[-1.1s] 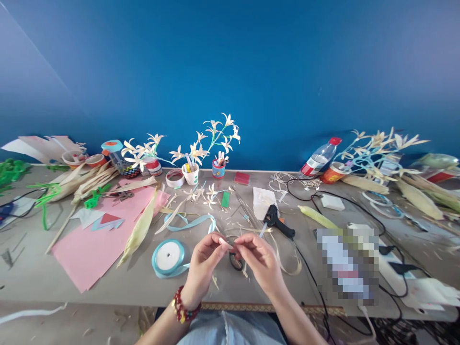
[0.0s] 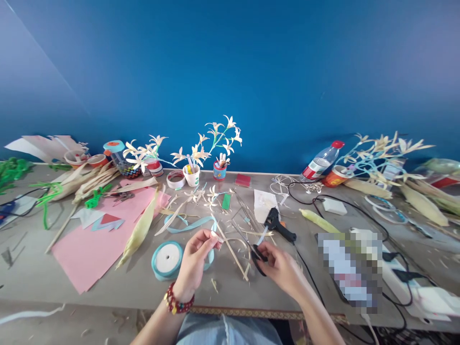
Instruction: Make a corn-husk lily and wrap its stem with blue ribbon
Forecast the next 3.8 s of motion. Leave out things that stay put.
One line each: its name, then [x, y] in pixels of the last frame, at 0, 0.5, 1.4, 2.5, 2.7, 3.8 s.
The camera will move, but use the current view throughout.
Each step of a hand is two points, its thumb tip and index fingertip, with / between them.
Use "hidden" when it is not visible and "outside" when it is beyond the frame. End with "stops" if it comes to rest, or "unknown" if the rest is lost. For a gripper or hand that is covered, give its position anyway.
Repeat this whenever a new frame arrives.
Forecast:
black-handled scissors: [254, 253] [244, 260] [244, 261] [244, 260] [248, 251] [249, 269]
small corn-husk petal: [217, 237] [221, 243] [221, 243] [222, 242] [220, 241] [227, 244]
left hand: [216, 236]/[216, 242] [217, 241]/[217, 243] [217, 243]/[217, 246] [218, 243]/[218, 247] [219, 242]/[219, 248] [225, 243]/[225, 250]
right hand: [254, 260]/[258, 257] [252, 268]/[252, 260] [251, 268]/[252, 264] [253, 267]/[255, 265] [254, 260]/[259, 263] [235, 249]/[236, 256]

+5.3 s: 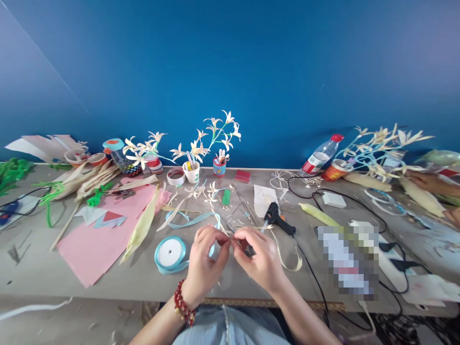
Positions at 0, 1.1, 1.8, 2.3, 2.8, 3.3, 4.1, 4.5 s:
small corn-husk petal: [230, 240] [231, 240] [231, 247] [234, 247] [236, 252] [236, 251] stops
right hand: [237, 241]/[235, 245] [243, 237]/[239, 241] [239, 249]/[234, 251] [235, 243]/[239, 247] [238, 247]/[243, 250] stops

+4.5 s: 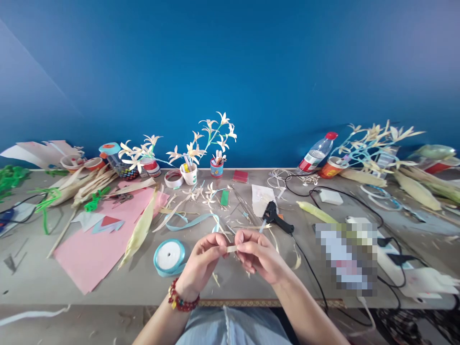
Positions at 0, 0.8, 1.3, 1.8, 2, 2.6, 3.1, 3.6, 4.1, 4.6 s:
small corn-husk petal: [232, 249] [234, 206] [230, 189] hidden hidden hidden hidden hidden hidden hidden
long corn-husk strip: hidden hidden hidden hidden hidden hidden hidden [240, 231] [249, 204] hidden
left hand: [225, 247]/[223, 253] [220, 237]/[222, 242] [218, 238]/[220, 247] [214, 242]/[220, 253] [195, 234]/[200, 245] [200, 274]/[212, 275] [173, 247]/[174, 230] [193, 253]/[202, 248] [224, 254]/[231, 249] unknown
right hand: [239, 245]/[242, 249] [236, 205]/[239, 210] [231, 189]/[232, 185] [241, 209]/[238, 213] [243, 230]/[248, 239] [239, 269]/[232, 257] [249, 235]/[242, 233] [246, 228]/[241, 232] [263, 223]/[259, 223] [279, 268]/[281, 263]

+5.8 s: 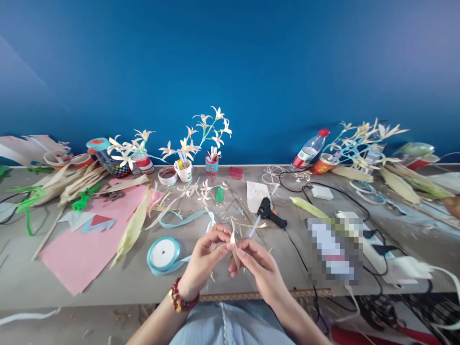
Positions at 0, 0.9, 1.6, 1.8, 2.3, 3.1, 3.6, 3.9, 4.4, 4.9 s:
black-handled scissors: hidden [246, 248] [266, 249] [266, 266] [253, 263] [250, 262] [249, 260] [259, 258] [260, 235] [264, 244]
long corn-husk strip: [233, 238] [220, 227] [230, 223] [233, 226] [234, 226] [231, 226] [230, 225] [231, 226] [236, 228] [231, 252]
left hand: [231, 244]/[231, 246] [220, 229]/[219, 237] [230, 231]/[227, 232] [231, 224]/[229, 228] [232, 225]/[231, 229] [231, 224]/[228, 229] [231, 224]/[228, 230] [234, 227]/[231, 231] [241, 246]/[242, 248] [243, 245]/[243, 247]
right hand: [240, 249]/[237, 257] [252, 257]/[254, 253] [270, 256]/[266, 257] [274, 276]/[263, 271] [259, 284]/[250, 278] [252, 274]/[252, 278] [249, 273]/[256, 281] [255, 268]/[258, 270] [254, 245]/[253, 245] [247, 247]/[256, 244]

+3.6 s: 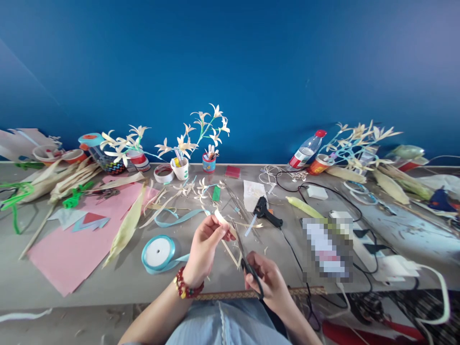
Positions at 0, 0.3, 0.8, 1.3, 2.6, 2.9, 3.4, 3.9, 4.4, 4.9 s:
black-handled scissors: [244, 259] [255, 257] [257, 235] [260, 243] [239, 258] [240, 259] [239, 259] [239, 259] [241, 261] [243, 261]
long corn-husk strip: [226, 224] [227, 225] [233, 227] [227, 252] [239, 226] [240, 227] [233, 228] [231, 226] [230, 226] [227, 227]
left hand: [227, 224]/[224, 229] [230, 226]/[227, 230] [237, 246]/[238, 247] [238, 244]/[239, 246] [224, 227]/[228, 231] [224, 227]/[228, 233] [224, 225]/[228, 233] stops
right hand: [244, 272]/[251, 280] [251, 267]/[253, 269] [250, 245]/[249, 245] [243, 247]/[252, 243] [235, 265]/[237, 267] [237, 264]/[238, 266] [236, 263]/[240, 267] [236, 266]/[243, 270] [238, 269]/[246, 270] [238, 270]/[248, 270]

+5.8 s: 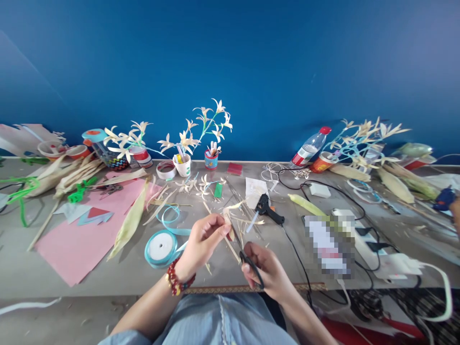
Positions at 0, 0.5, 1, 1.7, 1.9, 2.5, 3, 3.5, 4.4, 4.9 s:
black-handled scissors: [244, 254] [246, 256] [247, 256] [246, 253] [245, 253] [250, 235] [250, 231] [251, 229] [240, 255] [241, 255]
left hand: [229, 224]/[229, 237] [230, 228]/[230, 239] [229, 231]/[230, 242] [231, 234]/[231, 245] [230, 232]/[232, 243] [232, 248]/[230, 255] [230, 236]/[230, 242] [229, 232]/[229, 240] [223, 228]/[229, 234] [224, 228]/[226, 233]
right hand: [241, 264]/[250, 266] [243, 267]/[253, 265] [243, 267]/[252, 266] [244, 265]/[252, 264] [244, 264]/[253, 264] [237, 251]/[247, 243] [238, 242]/[246, 236] [238, 237]/[243, 236] [239, 264]/[243, 262] [239, 268]/[244, 265]

